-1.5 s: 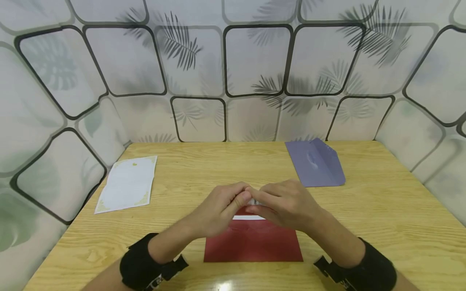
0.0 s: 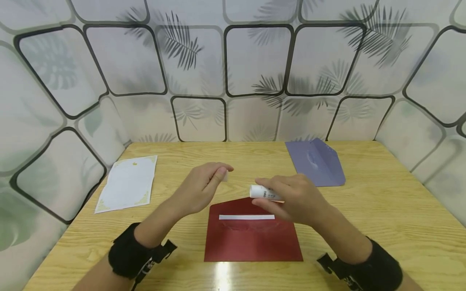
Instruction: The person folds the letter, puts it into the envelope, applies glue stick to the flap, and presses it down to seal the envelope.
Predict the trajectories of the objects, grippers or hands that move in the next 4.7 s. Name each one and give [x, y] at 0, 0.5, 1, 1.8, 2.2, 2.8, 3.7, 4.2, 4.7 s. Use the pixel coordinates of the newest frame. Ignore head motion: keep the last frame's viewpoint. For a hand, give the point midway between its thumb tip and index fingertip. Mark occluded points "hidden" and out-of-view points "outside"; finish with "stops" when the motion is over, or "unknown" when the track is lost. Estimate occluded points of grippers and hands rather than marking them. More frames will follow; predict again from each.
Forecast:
white glue stick: [267, 193] [268, 190] [267, 191] [266, 190] [264, 189] [258, 194] [254, 200] stops
translucent glue stick cap: [224, 176] [210, 182] [199, 185] hidden hidden [195, 190] stops
left hand: [230, 171] [212, 171] [203, 186] [207, 177] [223, 179] [251, 196] stops

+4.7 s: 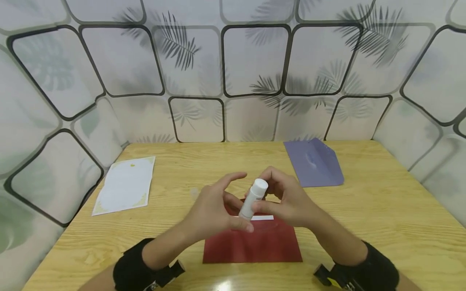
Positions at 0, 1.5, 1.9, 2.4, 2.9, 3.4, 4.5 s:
white glue stick: [253, 200] [255, 193] [253, 194] [260, 188] [263, 178] [257, 189] [254, 220]
red envelope: [252, 235] [252, 235] [252, 235] [252, 235] [252, 235] [253, 232] [275, 237]
left hand: [251, 199] [252, 200] [252, 201] [247, 202] [221, 219] [216, 219] [234, 223]
right hand: [252, 200] [253, 192] [252, 193] [257, 182] [255, 178] [251, 188] [248, 222]

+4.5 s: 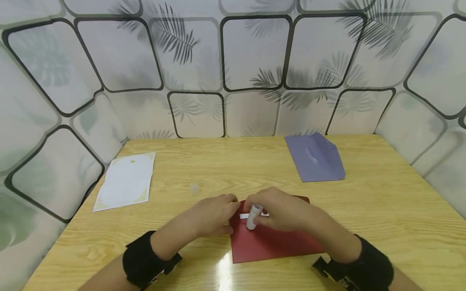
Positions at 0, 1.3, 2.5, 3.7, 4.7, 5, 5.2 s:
white glue stick: [254, 216] [244, 217] [255, 222] [287, 220] [286, 221] [291, 222] [285, 224]
red envelope: [275, 234] [274, 237] [272, 237] [271, 232] [262, 233] stops
left hand: [234, 220] [236, 228] [236, 224] [231, 226] [221, 234] stops
right hand: [249, 218] [241, 220] [252, 227] [284, 223] [289, 222] [295, 216] [290, 217]

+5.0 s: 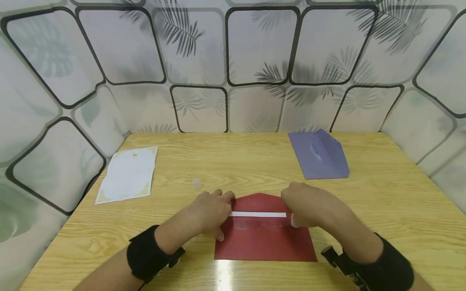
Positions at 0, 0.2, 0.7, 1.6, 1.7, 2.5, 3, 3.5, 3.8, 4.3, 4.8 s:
white glue stick: [294, 221] [288, 222] [275, 221] [273, 221] [269, 220] [273, 211] [268, 197] [265, 167] [267, 164] [259, 181] [259, 180]
left hand: [222, 230] [222, 230] [223, 231] [223, 230] [223, 230] [223, 230] [227, 214] [233, 210] [242, 210] [254, 209] [257, 208]
right hand: [298, 214] [294, 216] [279, 223] [272, 221] [269, 221] [272, 211] [267, 198] [269, 162] [267, 161] [254, 180] [255, 182]

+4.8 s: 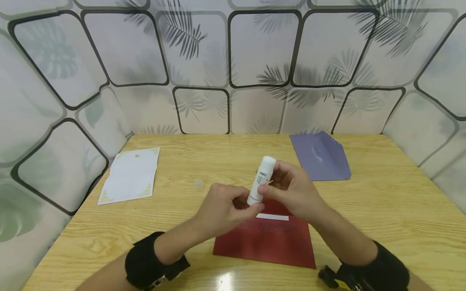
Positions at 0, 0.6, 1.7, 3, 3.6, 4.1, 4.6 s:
translucent glue stick cap: [199, 184] [199, 184] [199, 184] [199, 184] [199, 184] [213, 180] [230, 175]
left hand: [259, 208] [261, 211] [264, 212] [213, 173] [203, 183] [207, 180] [230, 175]
right hand: [257, 182] [262, 187] [260, 189] [260, 176] [263, 174] [260, 177] [261, 177]

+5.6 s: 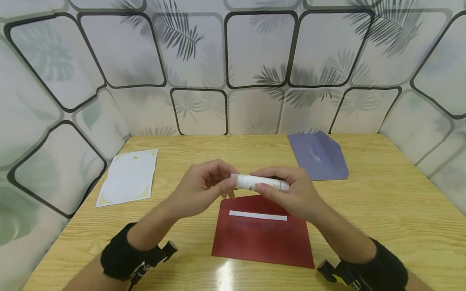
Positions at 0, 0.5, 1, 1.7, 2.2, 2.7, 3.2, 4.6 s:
white glue stick: [262, 184] [262, 189] [259, 189] [225, 166] [205, 166] [194, 173] [192, 175] [191, 172]
translucent glue stick cap: [235, 180] [239, 187] [235, 188] [208, 163] [199, 160] [190, 165] stops
red envelope: [263, 232] [263, 232] [263, 232] [263, 232] [263, 232] [262, 233] [263, 234] [260, 198]
left hand: [237, 182] [245, 188] [247, 192] [219, 168] [203, 166] [192, 169] [195, 166] [233, 184]
right hand: [255, 184] [255, 189] [255, 189] [260, 177] [268, 199] [274, 206] [275, 203] [281, 171]

